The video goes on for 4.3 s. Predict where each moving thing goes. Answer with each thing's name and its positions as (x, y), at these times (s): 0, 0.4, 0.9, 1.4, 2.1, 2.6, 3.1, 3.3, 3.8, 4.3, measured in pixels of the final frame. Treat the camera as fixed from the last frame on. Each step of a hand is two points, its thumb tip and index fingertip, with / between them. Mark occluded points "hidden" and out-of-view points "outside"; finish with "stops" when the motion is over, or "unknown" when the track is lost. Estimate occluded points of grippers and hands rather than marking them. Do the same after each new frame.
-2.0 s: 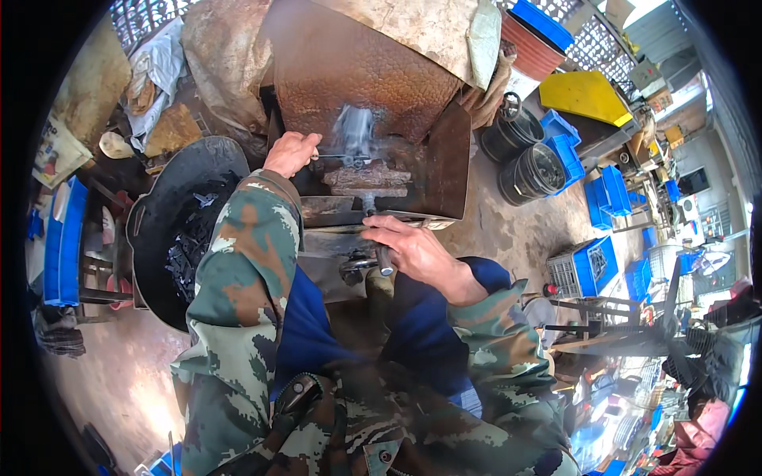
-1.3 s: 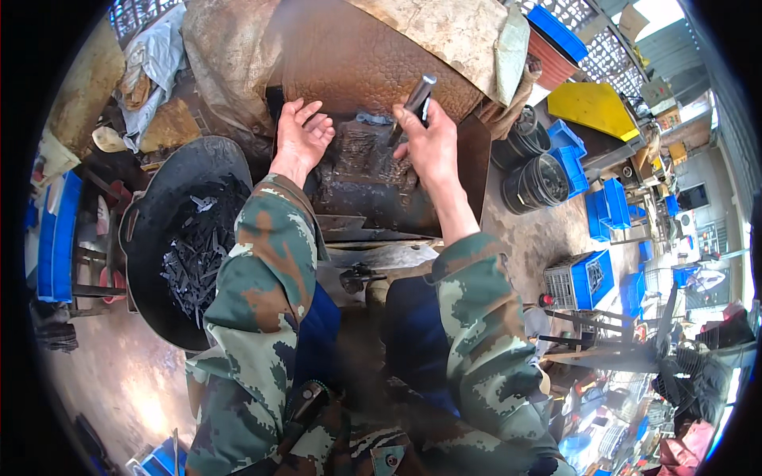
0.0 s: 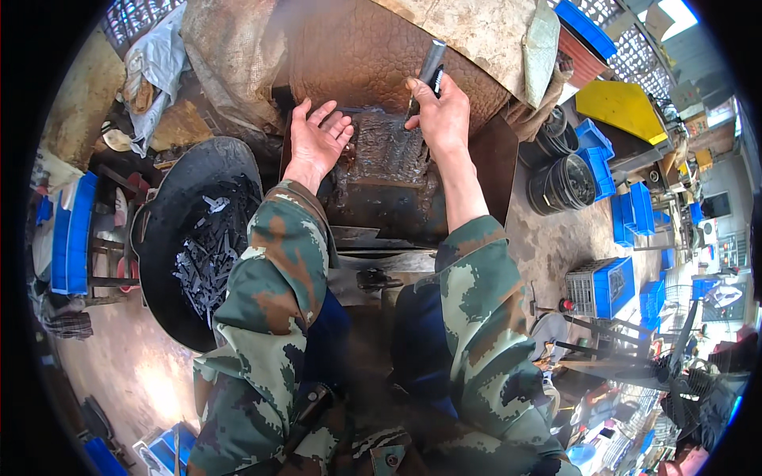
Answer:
dark metal plier-half blank: hidden hidden hidden hidden (235, 234) (212, 241) (227, 201) (215, 201) (300, 130) (343, 98)
dark metal plier-half blank: hidden hidden hidden hidden (233, 235) (210, 241) (224, 202) (213, 202) (298, 131) (341, 100)
left hand: (309, 98)/(335, 104) (309, 86)/(331, 88) (197, 249)/(200, 253) (233, 260)/(226, 258) (236, 227)/(233, 232) (208, 225)/(217, 221) (232, 208)/(242, 211) (235, 203)/(233, 209) (300, 138)/(315, 139) (343, 106)/(348, 115)

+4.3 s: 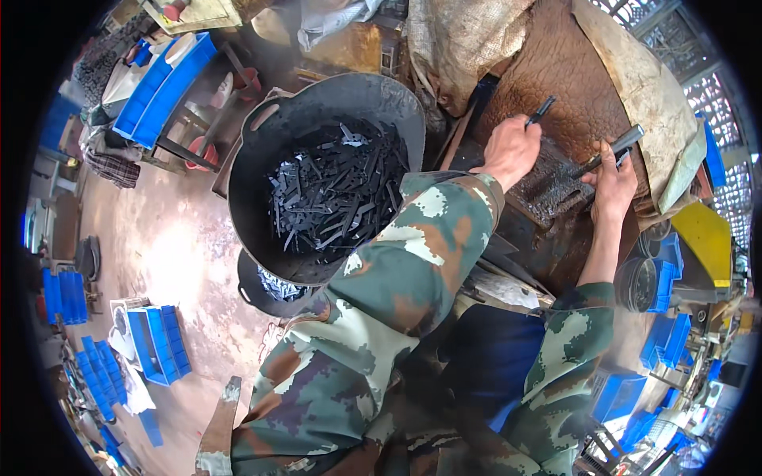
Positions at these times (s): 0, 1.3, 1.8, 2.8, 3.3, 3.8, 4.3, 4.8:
grinding clamp with steel lever handle: (574, 175) (576, 175) (575, 174) (564, 166) (567, 235) (527, 272) stops
dark metal plier-half blank: (517, 122) (517, 122) (517, 122) (517, 122) (517, 122) (517, 122) (517, 122) (549, 189)
dark metal plier-half blank: (620, 158) (623, 162) (624, 158) (613, 146) (596, 211) (565, 284) (578, 225) (583, 240)
dark metal plier-half blank: (533, 119) (526, 115) (525, 113) (523, 112) (564, 133) (545, 177) (527, 159) (557, 180)
dark metal plier-half blank: (531, 119) (524, 115) (523, 113) (521, 113) (561, 134) (543, 176) (523, 156) (549, 170)
left hand: (532, 126)/(528, 135) (527, 124)/(530, 132) (526, 122)/(530, 133) (517, 124)/(522, 138) (562, 150)/(552, 161) (530, 182)/(519, 178) (524, 171)/(517, 173) (553, 188)/(550, 196)
right hand: (606, 143)/(603, 140) (608, 146)/(606, 141) (608, 145)/(608, 139) (596, 132)/(596, 130) (568, 250)/(573, 235) (548, 287)/(544, 274) (570, 210)/(565, 207) (587, 213)/(581, 205)

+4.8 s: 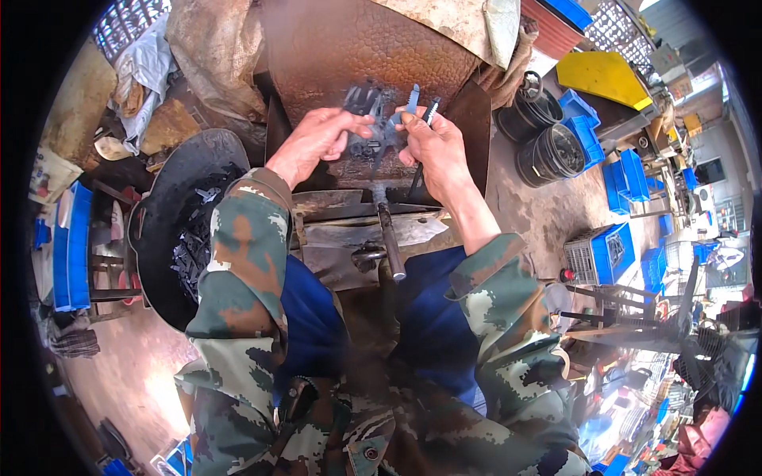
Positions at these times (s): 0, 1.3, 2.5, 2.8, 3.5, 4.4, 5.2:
grinding clamp with steel lever handle: (381, 202) (381, 202) (384, 129) (386, 100) (380, 95) (386, 95) (387, 95)
dark metal plier-half blank: (399, 123) (424, 142) (417, 88) (415, 77) (410, 74) (416, 74) (416, 72)
dark metal plier-half blank: (424, 140) (446, 163) (421, 89) (416, 73) stops
dark metal plier-half blank: (361, 109) (355, 143) (340, 99) (332, 88) stops
dark metal plier-half blank: (350, 107) (339, 123) (303, 91) (298, 85) (304, 85) (309, 85) (310, 86)
left hand: (361, 119)/(370, 127) (332, 131)/(333, 137) (307, 92)/(317, 93) (300, 95)/(312, 99) (304, 94)/(312, 101) (307, 96)/(317, 103) (309, 95)/(318, 102)
right hand: (408, 115)/(400, 114) (443, 123)/(423, 127) (390, 118)/(395, 109) (384, 64)/(393, 63) (381, 54)/(391, 60) (385, 55)/(392, 56) (389, 55)/(398, 58)

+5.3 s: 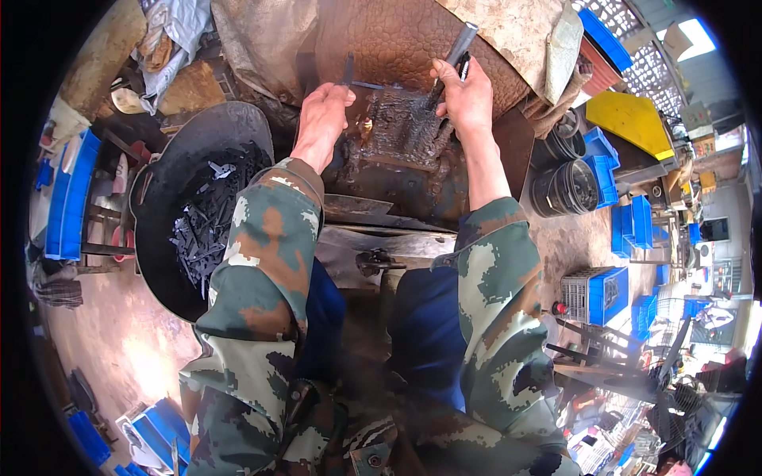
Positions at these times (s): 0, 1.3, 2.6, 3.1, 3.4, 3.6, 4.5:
left hand: (344, 88)/(350, 96) (349, 85)/(356, 93) (356, 74)/(359, 92) (343, 89)/(354, 93) (352, 86)/(360, 89) (350, 83)/(354, 85) (353, 80)/(354, 83)

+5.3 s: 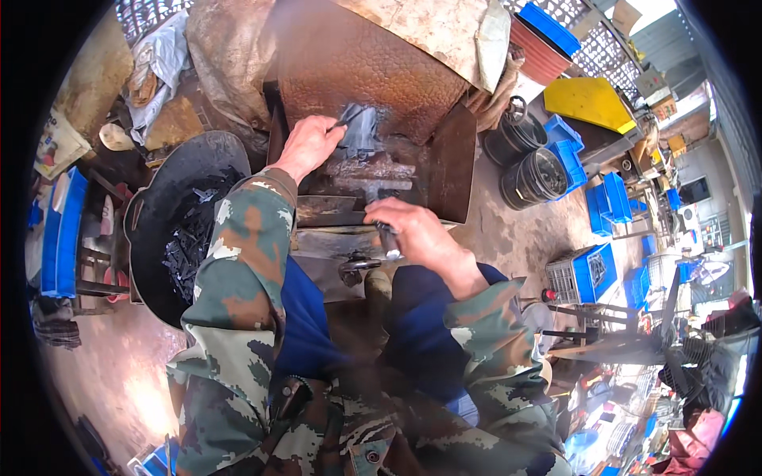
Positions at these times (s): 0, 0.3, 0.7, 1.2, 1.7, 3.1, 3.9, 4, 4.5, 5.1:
grinding clamp with steel lever handle: (376, 205) (371, 211) (376, 207) (376, 207) (376, 207) (370, 218) (380, 110) (377, 111) stops
dark metal plier-half blank: (414, 125) (420, 138) (429, 161) (422, 151) (426, 160) hidden (417, 78) stops
dark metal plier-half blank: (417, 125) (422, 138) (431, 161) (425, 152) (429, 160) hidden hidden (422, 77) stops
dark metal plier-half blank: (330, 103) (330, 103) (330, 103) (393, 147) (400, 155) hidden hidden (423, 77) stops
dark metal plier-half blank: (341, 121) (338, 152) (358, 124) (354, 120) (352, 154) (337, 155) (329, 127) (328, 123) (323, 105) (323, 105)
left hand: (342, 127)/(338, 125) (337, 158)/(335, 154) (359, 131)/(359, 140) (351, 127)/(358, 130) (339, 161)/(349, 154) (320, 137)/(312, 149) (331, 100)/(333, 106) (329, 98)/(331, 101) (253, 96)/(260, 94) (184, 225)/(166, 236)
right hand: (381, 235)/(372, 218) (392, 240)/(371, 229) (413, 143)/(408, 139) (404, 132)/(400, 132) (412, 136)/(403, 142) (395, 254)/(370, 234) (389, 76)/(398, 83) (390, 74)/(397, 78) (392, 70)/(395, 75) (387, 71)/(390, 76)

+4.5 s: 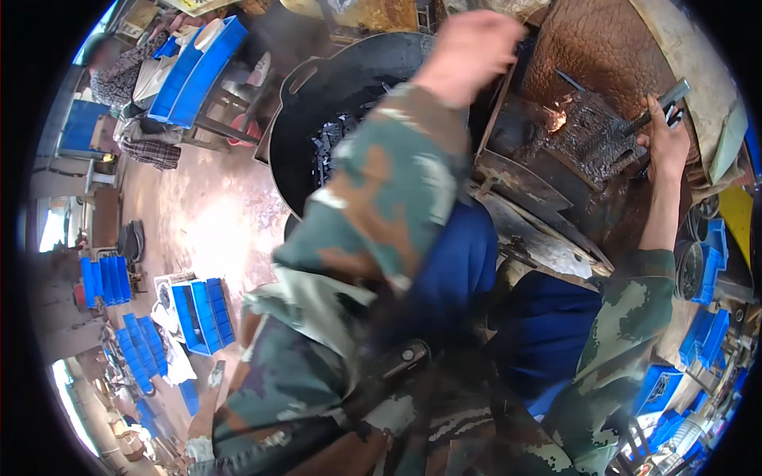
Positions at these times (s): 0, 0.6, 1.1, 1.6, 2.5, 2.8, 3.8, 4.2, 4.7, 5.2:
small bunch of metal blanks: hidden hidden (329, 115) (358, 101) (634, 452) (634, 449) (616, 94) (621, 102) stops
left hand: (516, 31)/(519, 33) (352, 114)/(326, 115) (340, 120)/(329, 113) (349, 108)/(359, 108) outside/(656, 472) outside/(644, 457) (614, 109)/(613, 117) (615, 109)/(607, 117) (615, 106)/(610, 122) (617, 118)/(611, 118)

